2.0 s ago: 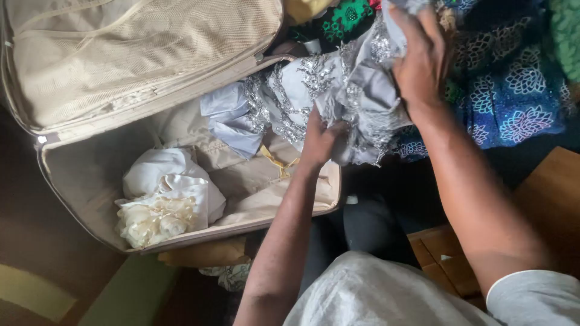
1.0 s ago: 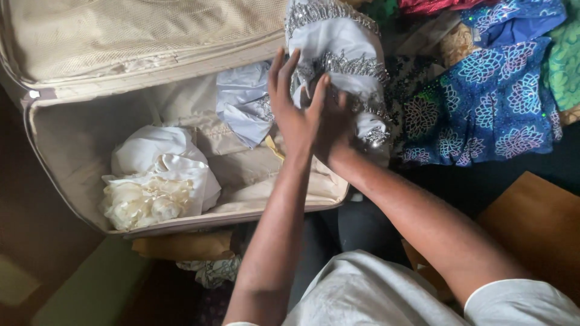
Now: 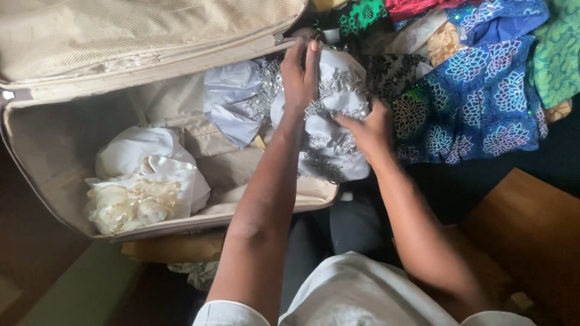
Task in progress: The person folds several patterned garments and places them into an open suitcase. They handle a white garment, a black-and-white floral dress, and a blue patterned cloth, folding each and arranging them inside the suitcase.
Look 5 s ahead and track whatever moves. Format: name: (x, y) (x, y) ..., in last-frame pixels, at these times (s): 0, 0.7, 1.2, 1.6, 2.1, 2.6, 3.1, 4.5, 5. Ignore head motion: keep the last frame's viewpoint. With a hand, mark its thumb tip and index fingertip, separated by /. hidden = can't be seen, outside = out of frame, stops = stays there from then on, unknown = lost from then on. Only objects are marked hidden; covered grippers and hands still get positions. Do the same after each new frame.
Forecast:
pale lavender garment with silver sequins: (313, 109) (287, 121) (261, 110) (274, 112) (270, 118) (265, 117) (256, 127) (281, 168) (286, 167)
left hand: (314, 42)/(311, 51) (291, 120)/(287, 106) (272, 115)/(272, 110) (268, 106)/(275, 105) (258, 96)/(252, 89) (255, 128)/(247, 122) (246, 122)/(248, 115) (273, 152)/(261, 127) (276, 170)/(269, 144)
right hand: (337, 118)/(355, 100) (300, 135)/(320, 111) (262, 132)/(274, 101) (290, 121)/(322, 100) (285, 117)/(296, 108) (284, 120)/(293, 112) (270, 128)/(231, 97) (278, 165)/(287, 145) (284, 156)/(293, 157)

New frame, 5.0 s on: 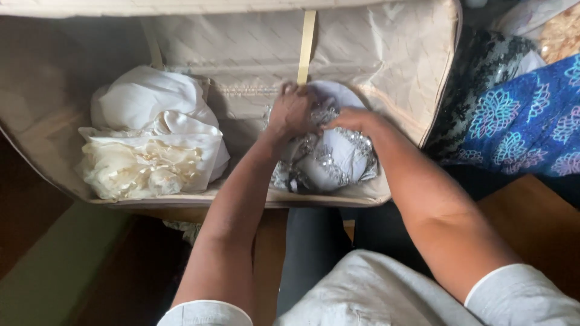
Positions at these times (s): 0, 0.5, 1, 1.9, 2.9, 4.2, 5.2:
pale lavender garment with silver sequins: (324, 143) (325, 159) (326, 143) (328, 143) (322, 140) (335, 126) (335, 126)
black-and-white floral dress: (480, 77) (480, 77) (480, 77) (480, 77) (480, 77) (480, 77) (517, 88)
left hand: (318, 146)/(313, 111) (311, 161)/(308, 128) (319, 141)/(308, 114) (307, 150)/(314, 121) (310, 162)/(300, 161) (395, 131)/(385, 128) (543, 122)/(553, 107)
right hand: (324, 130)/(330, 133) (321, 146)/(322, 138) (333, 173)/(336, 112) (350, 158)/(349, 145) (341, 164)/(338, 140) (412, 153)/(436, 127) (495, 126)/(490, 121)

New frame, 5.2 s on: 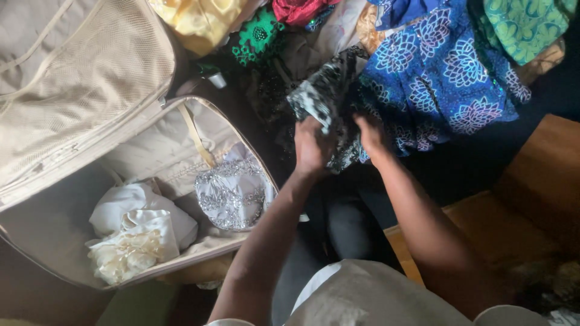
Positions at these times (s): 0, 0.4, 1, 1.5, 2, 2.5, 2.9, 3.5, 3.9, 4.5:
black-and-white floral dress: (326, 104) (331, 112) (380, 114) (438, 121) (377, 118) (429, 101) (464, 93) (344, 77) (352, 98) (368, 95)
left hand: (335, 132)/(332, 121) (362, 181)/(361, 171) (275, 147)/(277, 126) (328, 124)/(361, 117) (279, 143)/(271, 116) (292, 158)/(279, 112) (357, 117)/(389, 120) (274, 106)/(281, 98) (279, 112)/(296, 99) (312, 98)/(301, 59)
right hand: (357, 122)/(362, 114) (350, 130)/(355, 108) (416, 182)/(399, 142) (450, 165)/(440, 130) (478, 152)/(472, 122) (552, 114)/(536, 74) (545, 156)/(535, 99) (421, 138)/(418, 115) (405, 112)/(396, 110) (409, 124)/(426, 99)

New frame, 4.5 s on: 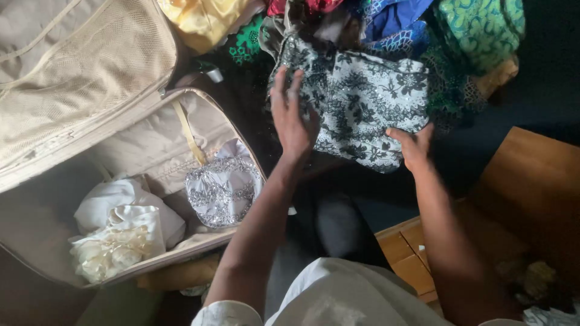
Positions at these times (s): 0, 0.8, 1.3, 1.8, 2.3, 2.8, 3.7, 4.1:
black-and-white floral dress: (353, 107) (338, 116) (339, 111) (310, 108) (295, 114) (307, 131) (225, 252) (191, 257)
left hand: (305, 105)/(297, 70) (271, 78)/(270, 71) (341, 114)/(339, 101) (283, 88)/(311, 87) (277, 92)/(262, 84) (274, 123)/(274, 118) (135, 222)/(157, 234) (108, 309)/(74, 251)
right hand: (389, 132)/(404, 111) (396, 132)/(404, 108) (385, 129)/(405, 103) (293, 127)/(322, 98) (311, 116)/(336, 101) (332, 136)/(334, 116) (226, 250)/(215, 219) (202, 259)/(191, 240)

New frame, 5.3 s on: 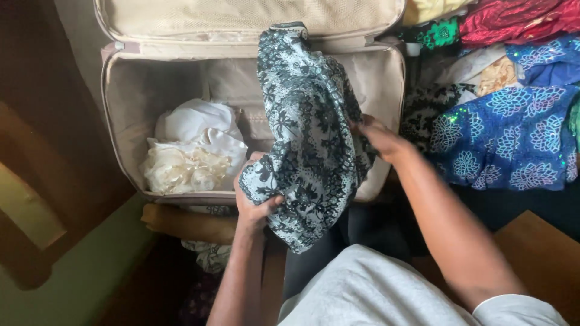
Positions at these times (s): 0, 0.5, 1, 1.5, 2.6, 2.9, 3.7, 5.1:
black-and-white floral dress: (308, 140) (312, 135) (323, 156) (312, 191) (353, 186) (364, 188) (348, 181) (338, 179)
left hand: (284, 199)/(276, 163) (275, 210)/(262, 182) (285, 218)/(276, 191) (249, 208)/(237, 177) (310, 228)/(321, 171) (330, 232)/(346, 188) (297, 199)/(307, 162) (277, 174)/(288, 146)
right hand: (350, 123)/(348, 120) (378, 95)/(371, 92) (364, 102)/(359, 70) (348, 169)/(324, 133) (378, 164)/(342, 148) (368, 167)/(338, 144) (394, 208)/(369, 188) (387, 144)/(367, 148)

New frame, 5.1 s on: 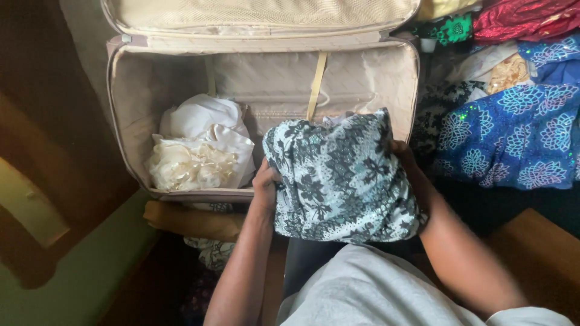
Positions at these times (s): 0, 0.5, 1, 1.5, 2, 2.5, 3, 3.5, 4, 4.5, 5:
black-and-white floral dress: (340, 179) (333, 185) (315, 168) (314, 172) (333, 155) (331, 151) (327, 159) (325, 157) (322, 158) (329, 170) (332, 170)
left hand: (279, 175)/(289, 146) (288, 172)/(282, 147) (284, 195)/(285, 162) (292, 196)/(290, 163) (301, 163)/(300, 150) (306, 161)/(306, 150) (305, 174)/(290, 154) (310, 188)/(309, 176) (317, 176)/(320, 170) (311, 173)/(334, 148) (312, 188)/(324, 149)
right hand: (389, 142)/(369, 147) (373, 142)/(357, 137) (348, 142)/(340, 116) (359, 176)/(347, 134) (361, 163)/(357, 155) (351, 150)/(365, 139) (334, 186)/(342, 174) (323, 194)/(330, 192) (309, 181)/(321, 186) (337, 180)/(337, 149) (334, 196)/(346, 153)

